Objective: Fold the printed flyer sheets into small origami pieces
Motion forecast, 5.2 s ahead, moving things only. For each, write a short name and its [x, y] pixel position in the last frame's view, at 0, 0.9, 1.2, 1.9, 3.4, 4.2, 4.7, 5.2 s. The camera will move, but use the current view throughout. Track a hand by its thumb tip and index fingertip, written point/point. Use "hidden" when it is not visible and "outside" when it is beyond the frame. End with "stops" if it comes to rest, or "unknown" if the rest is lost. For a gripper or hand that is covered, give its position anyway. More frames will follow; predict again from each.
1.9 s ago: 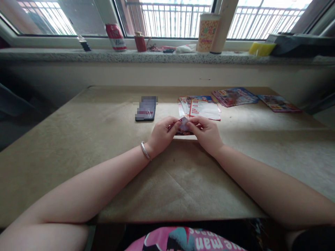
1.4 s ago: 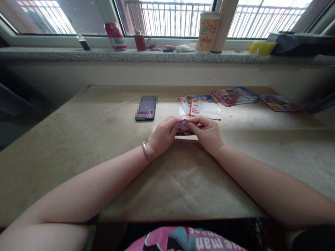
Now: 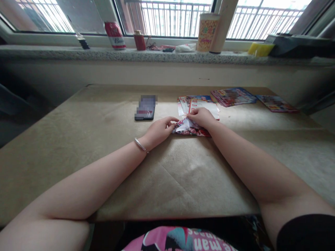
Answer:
left hand: [176, 125]/[179, 122] [176, 136]/[186, 132] [175, 139]/[185, 132] [172, 141]/[182, 134] [175, 123]/[178, 123] [176, 125]/[178, 124] [176, 130]/[176, 129] [177, 130]/[185, 131]
right hand: [187, 118]/[189, 120] [187, 121]/[189, 122] [188, 121]/[189, 122] [188, 121]/[189, 122] [179, 118]/[180, 118] [183, 115]/[185, 118] [186, 122]/[188, 124] [186, 122]/[188, 123]

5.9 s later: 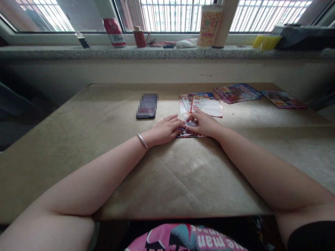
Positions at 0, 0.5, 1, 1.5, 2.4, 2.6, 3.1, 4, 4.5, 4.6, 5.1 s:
left hand: [181, 130]/[185, 128] [184, 133]/[186, 129] [186, 135]/[186, 128] [186, 137]/[186, 128] [173, 138]/[181, 125] [173, 138]/[180, 127] unknown
right hand: [187, 128]/[187, 122] [186, 136]/[188, 123] [186, 135]/[187, 123] [187, 136]/[187, 122] [193, 137]/[190, 123] [199, 137]/[196, 123] [210, 137]/[210, 125] [192, 131]/[190, 130] stops

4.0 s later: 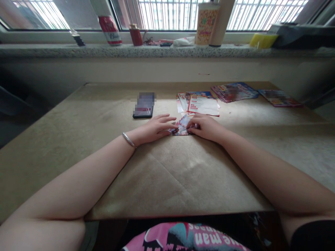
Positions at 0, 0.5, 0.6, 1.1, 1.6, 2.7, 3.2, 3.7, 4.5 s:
printed flyer sheet with red border: [183, 127] [184, 126] [184, 126] [182, 127] [181, 128] [188, 126] [185, 125] [186, 125] [189, 124]
left hand: [170, 133]/[178, 129] [177, 134]/[189, 136] [177, 134]/[188, 136] [168, 133]/[174, 139] [153, 131]/[160, 139] [181, 135]/[181, 134] [183, 134]/[181, 132] [185, 129]/[181, 130] [177, 123]/[173, 125]
right hand: [188, 131]/[186, 130] [187, 132]/[187, 127] [187, 132]/[187, 128] [187, 132]/[187, 128] [188, 133]/[187, 128] [191, 135]/[188, 132] [191, 131]/[190, 131] [190, 130]/[188, 131] [206, 124]/[205, 123]

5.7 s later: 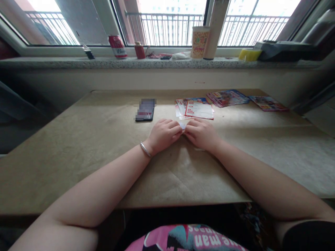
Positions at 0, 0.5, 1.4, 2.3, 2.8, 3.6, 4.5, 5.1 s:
left hand: [180, 132]/[179, 133] [175, 128]/[173, 130] [171, 126]/[172, 124] [177, 136]/[179, 122] [174, 134]/[177, 113] [175, 131]/[177, 131] [181, 140]/[186, 133] [173, 137]/[175, 133]
right hand: [185, 132]/[186, 134] [192, 130]/[194, 132] [193, 135]/[191, 136] [190, 135]/[187, 123] [195, 130]/[191, 122] [192, 133]/[189, 132] [187, 143]/[185, 135] [190, 144]/[184, 136]

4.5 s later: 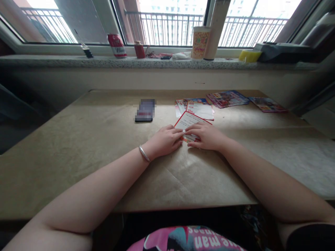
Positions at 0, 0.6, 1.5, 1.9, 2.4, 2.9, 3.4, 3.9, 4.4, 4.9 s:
left hand: [182, 141]/[187, 134] [174, 138]/[175, 135] [176, 135]/[176, 135] [177, 139]/[182, 137] [177, 140]/[182, 136] [179, 140]/[183, 137] [179, 141]/[183, 138] [178, 142]/[184, 138] [179, 141]/[185, 138] [180, 140]/[183, 139]
right hand: [188, 145]/[185, 136] [190, 145]/[185, 137] [192, 139]/[189, 139] [197, 135]/[200, 139] [197, 132]/[200, 134] [196, 132]/[199, 132] [197, 132]/[200, 132] [200, 129]/[202, 129] [188, 134]/[192, 133] [190, 132]/[194, 133]

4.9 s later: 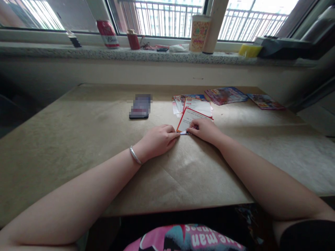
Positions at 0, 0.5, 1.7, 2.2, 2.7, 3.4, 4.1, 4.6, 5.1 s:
printed flyer sheet with red border: [192, 122] [192, 123] [192, 122] [189, 122] [185, 122] [183, 124] [178, 123] stops
left hand: [177, 139]/[180, 137] [177, 138]/[178, 138] [171, 137]/[174, 138] [175, 139]/[183, 136] [176, 139]/[180, 138] [178, 143]/[186, 135] [178, 144]/[183, 134] [178, 145]/[183, 134] [174, 140]/[176, 143]
right hand: [187, 129]/[191, 131] [187, 129]/[192, 130] [188, 129]/[193, 129] [186, 127]/[189, 128] [194, 124]/[195, 119] [194, 124]/[194, 124] [190, 126]/[187, 125] [186, 134]/[182, 135] [187, 133]/[183, 135]

